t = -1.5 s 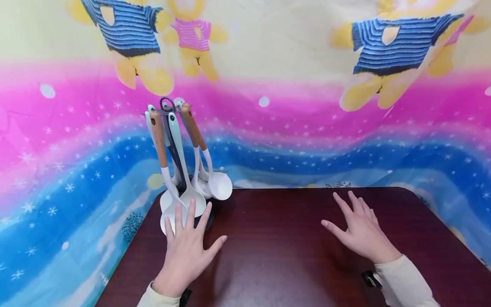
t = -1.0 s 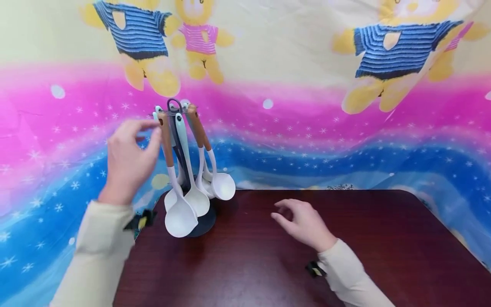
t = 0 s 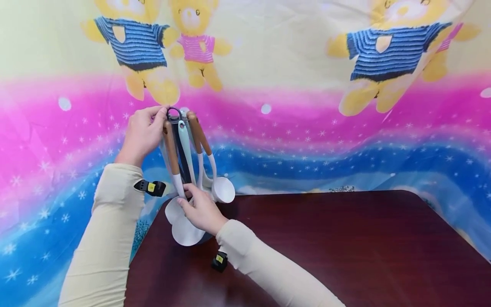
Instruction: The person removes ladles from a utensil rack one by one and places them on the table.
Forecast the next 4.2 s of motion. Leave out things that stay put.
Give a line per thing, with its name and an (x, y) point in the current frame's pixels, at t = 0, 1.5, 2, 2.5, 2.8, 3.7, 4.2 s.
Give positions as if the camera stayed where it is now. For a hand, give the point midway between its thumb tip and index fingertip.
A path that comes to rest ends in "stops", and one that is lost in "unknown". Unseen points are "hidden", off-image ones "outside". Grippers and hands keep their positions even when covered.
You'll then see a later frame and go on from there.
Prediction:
white ladle with wooden handle: (180, 189) (225, 206) (232, 229) (228, 241) (228, 246) stops
right hand: (179, 196) (222, 208) (230, 229) (227, 241) (228, 246) (228, 228) (203, 184)

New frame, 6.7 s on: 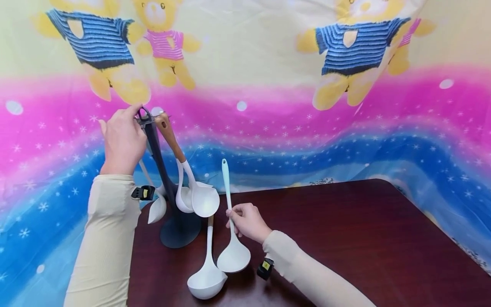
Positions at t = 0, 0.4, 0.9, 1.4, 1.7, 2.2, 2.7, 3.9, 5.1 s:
white ladle with mint handle: (231, 217) (238, 232) (236, 241) (235, 244) (234, 244) (238, 251) stops
white ladle with wooden handle: (188, 169) (188, 169) (188, 169) (188, 169) (188, 169) (188, 169) (188, 169) (175, 188) (223, 194)
right hand: (228, 217) (236, 229) (236, 239) (237, 242) (237, 242) (226, 212) (194, 186) (179, 197) (223, 195)

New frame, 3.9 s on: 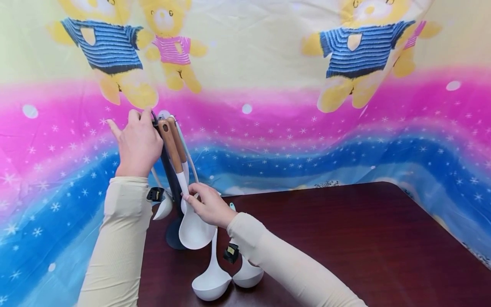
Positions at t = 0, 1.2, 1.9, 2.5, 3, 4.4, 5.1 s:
white ladle with wooden handle: (184, 188) (229, 194) (256, 211) (265, 228) (266, 237) (273, 266) (273, 266)
white ladle with wooden handle: (186, 168) (186, 168) (186, 168) (186, 168) (186, 168) (186, 168) (179, 184)
right hand: (185, 198) (228, 196) (255, 211) (263, 228) (264, 238) (195, 187) (179, 187)

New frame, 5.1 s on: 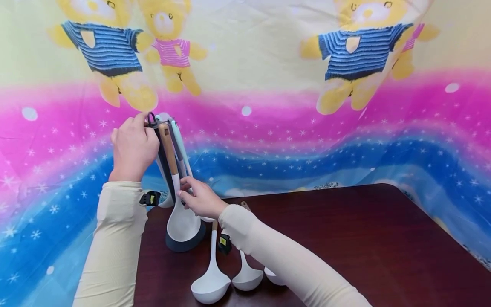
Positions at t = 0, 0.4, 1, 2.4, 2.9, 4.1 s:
white ladle with wooden handle: (177, 186) (179, 188) (189, 192) (281, 204) (290, 212) (292, 229)
right hand: (178, 189) (178, 192) (186, 195) (278, 200) (289, 210) (289, 227)

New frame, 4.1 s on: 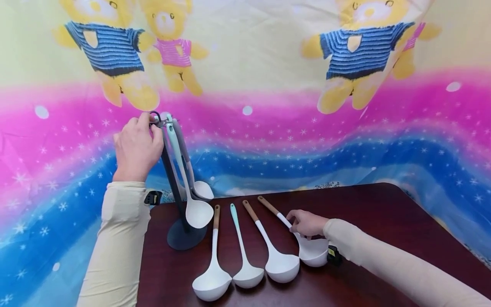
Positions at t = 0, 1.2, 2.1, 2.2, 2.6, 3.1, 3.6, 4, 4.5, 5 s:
white ladle with mint handle: (184, 177) (184, 177) (182, 191) (183, 192) (192, 189) (232, 183) (283, 185) (307, 195) (325, 208) (322, 226)
right hand: (290, 226) (213, 198) (182, 197) (182, 199) (188, 194) (228, 187) (280, 189) (306, 197) (325, 211) (323, 229)

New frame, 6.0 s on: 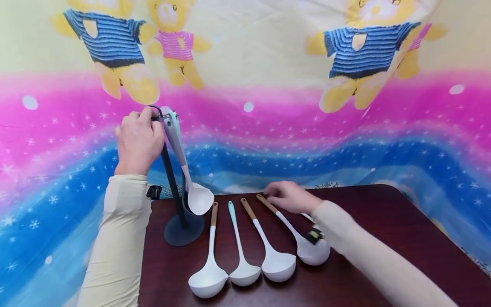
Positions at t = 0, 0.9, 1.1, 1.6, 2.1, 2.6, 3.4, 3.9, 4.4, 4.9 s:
white ladle with gray handle: (186, 170) (183, 172) (185, 173) (192, 174) (203, 172) (258, 173) (340, 199) (349, 215) (348, 221) (346, 221)
right hand: (268, 197) (186, 183) (186, 183) (195, 183) (206, 182) (263, 180) (348, 205) (357, 220) (354, 225) (351, 223)

